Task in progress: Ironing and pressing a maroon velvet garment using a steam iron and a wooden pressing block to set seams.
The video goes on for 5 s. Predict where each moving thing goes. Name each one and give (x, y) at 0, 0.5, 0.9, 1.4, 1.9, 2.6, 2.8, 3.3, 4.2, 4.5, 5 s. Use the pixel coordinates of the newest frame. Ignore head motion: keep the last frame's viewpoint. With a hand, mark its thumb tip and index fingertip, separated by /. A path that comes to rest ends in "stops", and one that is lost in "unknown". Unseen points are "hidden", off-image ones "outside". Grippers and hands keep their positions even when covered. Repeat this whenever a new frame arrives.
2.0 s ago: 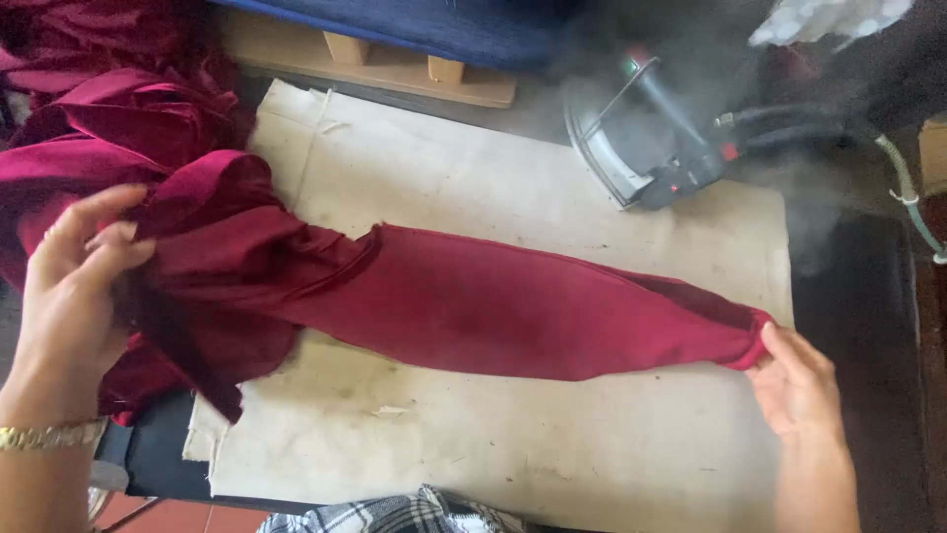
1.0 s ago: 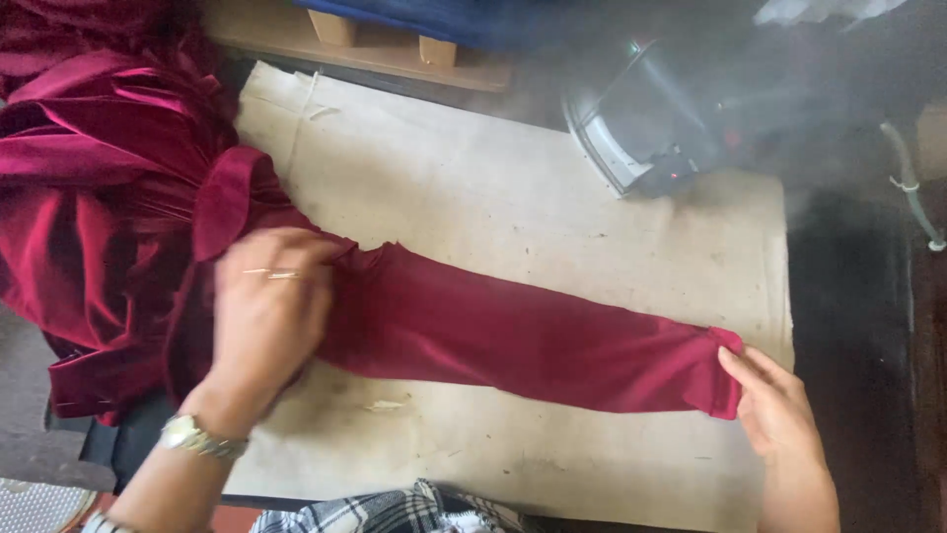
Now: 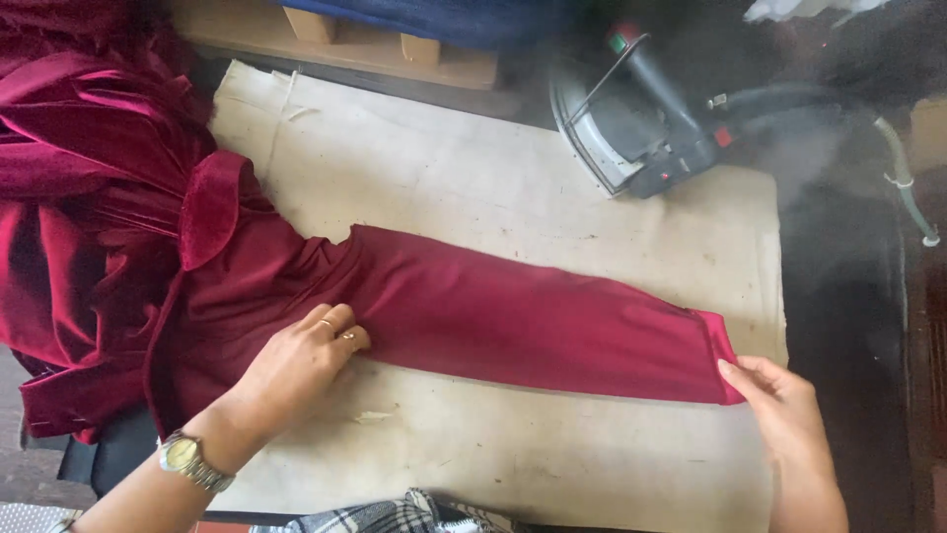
steam iron with red button: (636, 124) (636, 124) (636, 124) (636, 124) (636, 124) (636, 124) (636, 124) (641, 150) (575, 303) (573, 303) (578, 250)
left hand: (350, 356)/(358, 347) (386, 264)/(376, 237) (369, 269)/(373, 239) (428, 279)/(414, 232) (390, 258)/(369, 215) (448, 383)/(434, 315) (419, 367)/(413, 330) (399, 364)/(405, 333) stops
right hand: (721, 367)/(720, 360) (601, 301)/(605, 279) (613, 303)/(620, 279) (586, 329)/(596, 289) (608, 319)/(604, 290) (672, 208)/(682, 172) (650, 97)/(671, 72) (618, 75)/(647, 130) (537, 296)/(573, 306) (537, 295)/(571, 308) (550, 216)/(602, 246)

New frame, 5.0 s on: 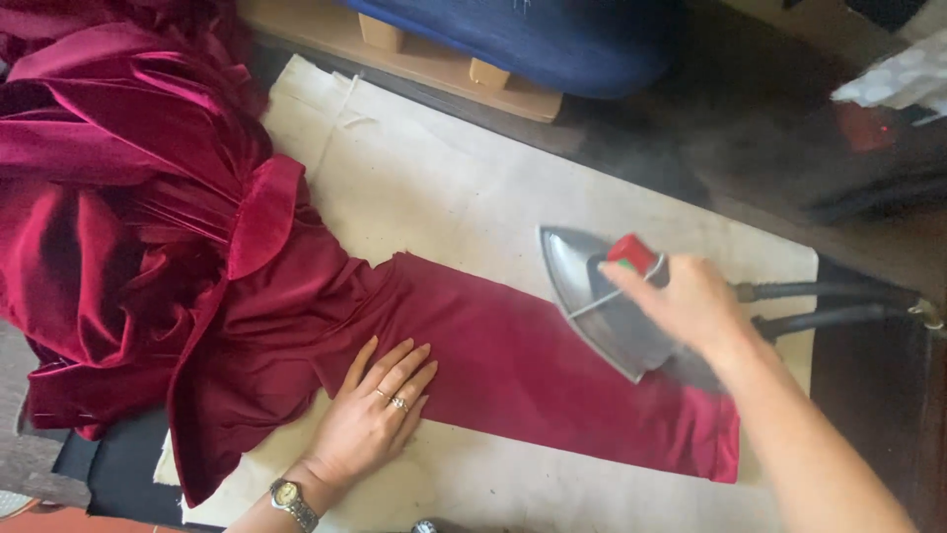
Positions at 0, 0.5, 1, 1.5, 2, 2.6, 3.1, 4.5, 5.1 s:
maroon velvet garment: (269, 293) (269, 293) (261, 304) (188, 318) (246, 292) (177, 375) (214, 374) (197, 377) (221, 332)
steam iron with red button: (629, 308) (678, 230) stops
left hand: (425, 397)/(437, 366) (423, 404)/(437, 373) (403, 330)/(379, 279) (274, 402)/(292, 369) (177, 153)/(232, 100) (120, 476)/(105, 448) (180, 300)/(196, 262) outside (237, 330)/(227, 314)
right hand: (606, 269)/(657, 309) (661, 157)/(699, 208) (604, 236)/(597, 227) (320, 212)/(305, 200) (282, 208)/(281, 168) (263, 429)/(243, 413) (436, 323)/(423, 297) (653, 315)/(651, 237) (350, 297)/(339, 298)

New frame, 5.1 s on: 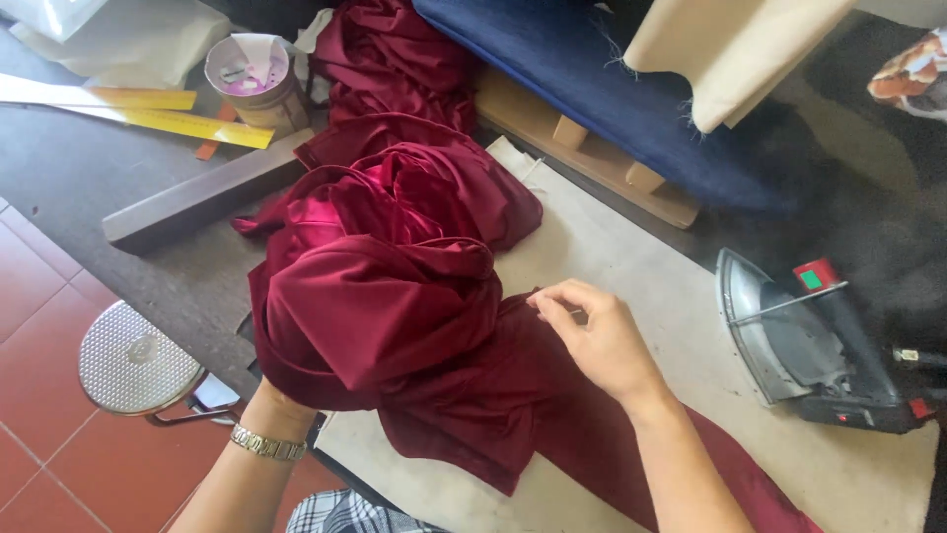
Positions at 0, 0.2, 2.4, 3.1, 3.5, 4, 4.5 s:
maroon velvet garment: (429, 303) (423, 304) hidden (428, 279) (432, 282) (439, 278) (433, 283)
left hand: (425, 309)/(424, 296) (380, 281)/(378, 273) unknown
right hand: (541, 302)/(528, 302) (495, 320)/(486, 277) outside (697, 504)/(711, 464) (753, 510)/(751, 492) outside/(825, 516) outside/(839, 511)

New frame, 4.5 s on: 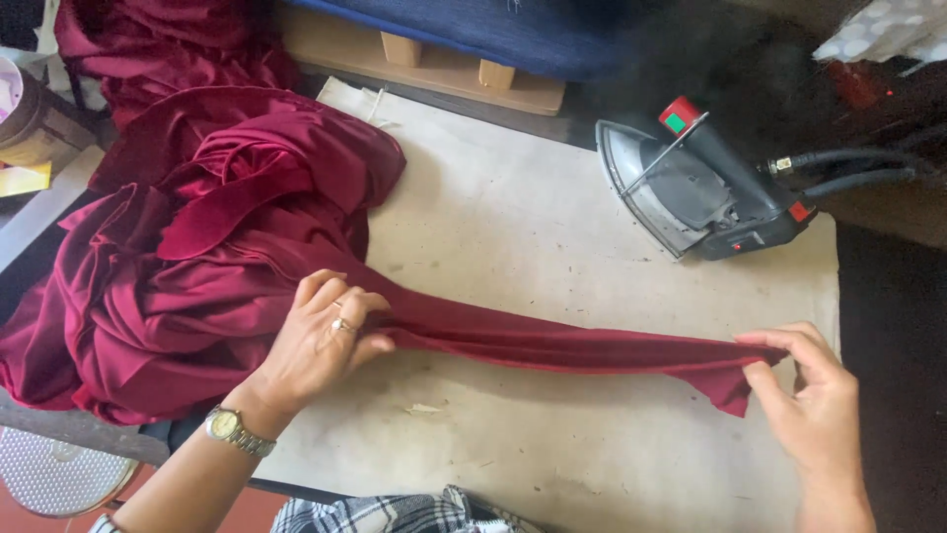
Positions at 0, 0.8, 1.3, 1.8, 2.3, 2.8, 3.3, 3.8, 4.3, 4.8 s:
maroon velvet garment: (274, 274) (268, 247) (294, 275) (304, 282) (310, 279) (310, 289) (278, 283) (281, 289) (290, 289) (292, 287)
left hand: (392, 343)/(376, 309) (340, 314)/(355, 303) (409, 288)/(379, 291) (448, 270)/(426, 256) (449, 269)/(432, 249) (542, 375)/(566, 337) (406, 304)/(377, 267) (437, 263)/(417, 266) (443, 282)/(418, 253) (436, 287)/(426, 262)
right hand: (754, 364)/(743, 340) (752, 382)/(750, 365) (763, 413)/(753, 416) (703, 370)/(715, 368) (559, 386)/(579, 343) (579, 393)/(603, 351) (472, 375)/(484, 325) (431, 361)/(441, 311) (436, 340)/(452, 296) (453, 339)/(471, 297)

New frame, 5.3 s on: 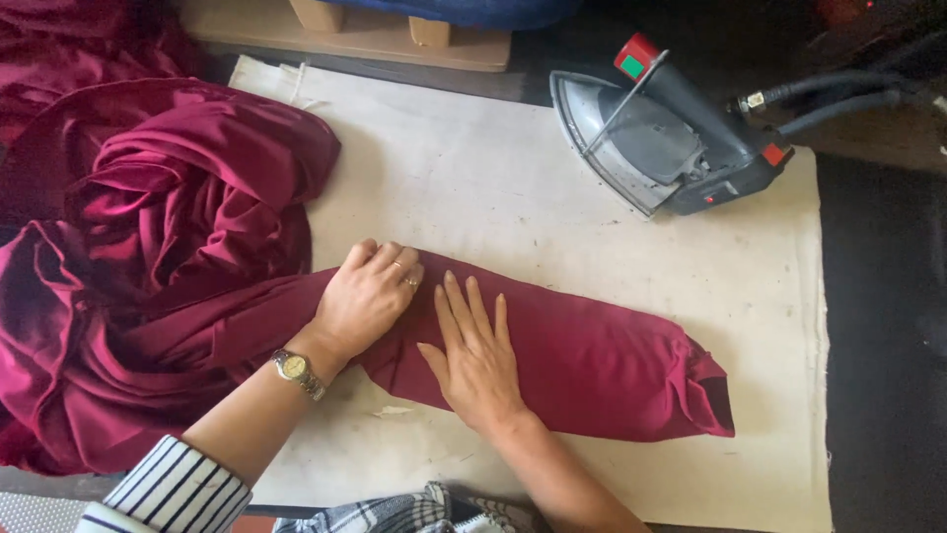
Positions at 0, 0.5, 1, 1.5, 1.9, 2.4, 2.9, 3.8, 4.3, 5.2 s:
maroon velvet garment: (244, 303) (262, 295) (261, 302) (261, 302) (261, 302) (261, 302) (232, 284) (272, 265) (262, 270) (271, 263)
steam iron with red button: (660, 141) (660, 141) (660, 141) (659, 135) (630, 254) (564, 350) (504, 322) (560, 328) (628, 337) (493, 299)
left hand: (411, 280)/(412, 276) (439, 323)/(436, 280) (450, 331)/(451, 278) (446, 328)/(451, 275) (433, 322)/(438, 271) (400, 314)/(427, 278) (312, 323)/(301, 292) (309, 285)/(303, 294) (319, 288)/(305, 284) (320, 286)/(306, 282)
right hand: (422, 344)/(438, 293) (591, 363)/(630, 325) (689, 233)/(733, 182) (632, 74)/(643, 111) (595, 213)/(629, 248) (509, 352)/(560, 359) (442, 316)/(492, 324) (508, 337)/(551, 345) (584, 345)/(630, 298) (425, 298)/(500, 309)

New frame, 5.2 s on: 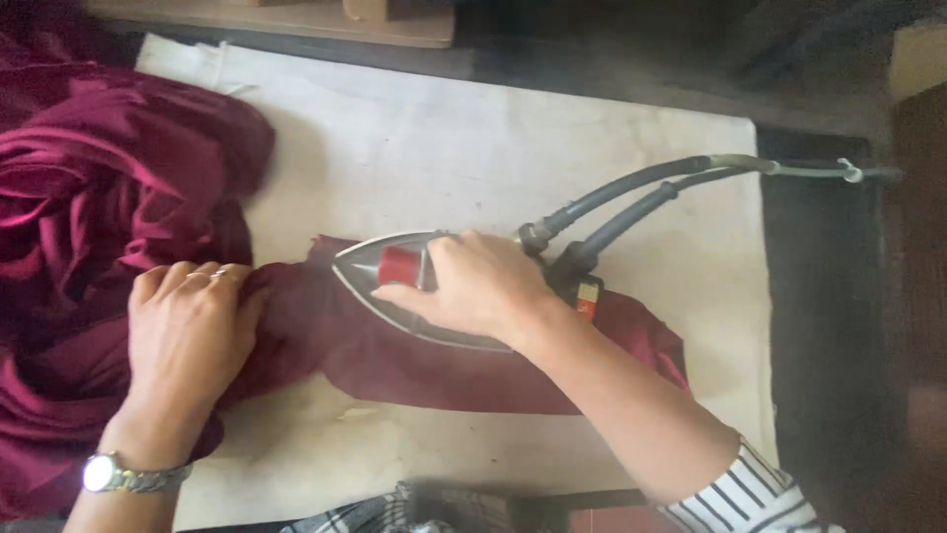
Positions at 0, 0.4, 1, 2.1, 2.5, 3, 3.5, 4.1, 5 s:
maroon velvet garment: (207, 266) (203, 265) (157, 274) (130, 289) (217, 287) (212, 282) (228, 298) (270, 301) (305, 308)
steam iron with red button: (451, 289) (584, 302) (602, 265) (676, 94) stops
left hand: (263, 288)/(247, 285) (245, 294)/(244, 307) (268, 289)/(259, 281) (263, 336)/(234, 283) (255, 342)/(234, 279) (229, 313)/(233, 280) (473, 343)/(494, 308) (585, 336)/(588, 295) (623, 362)/(617, 323)
right hand: (378, 293)/(458, 299) (532, 306)/(566, 289) (563, 237)/(605, 256) (749, 118)/(754, 136) (684, 326)/(689, 358) (692, 340)/(691, 345) (677, 322)/(692, 319) (677, 329)/(680, 308) (650, 318)/(653, 307)

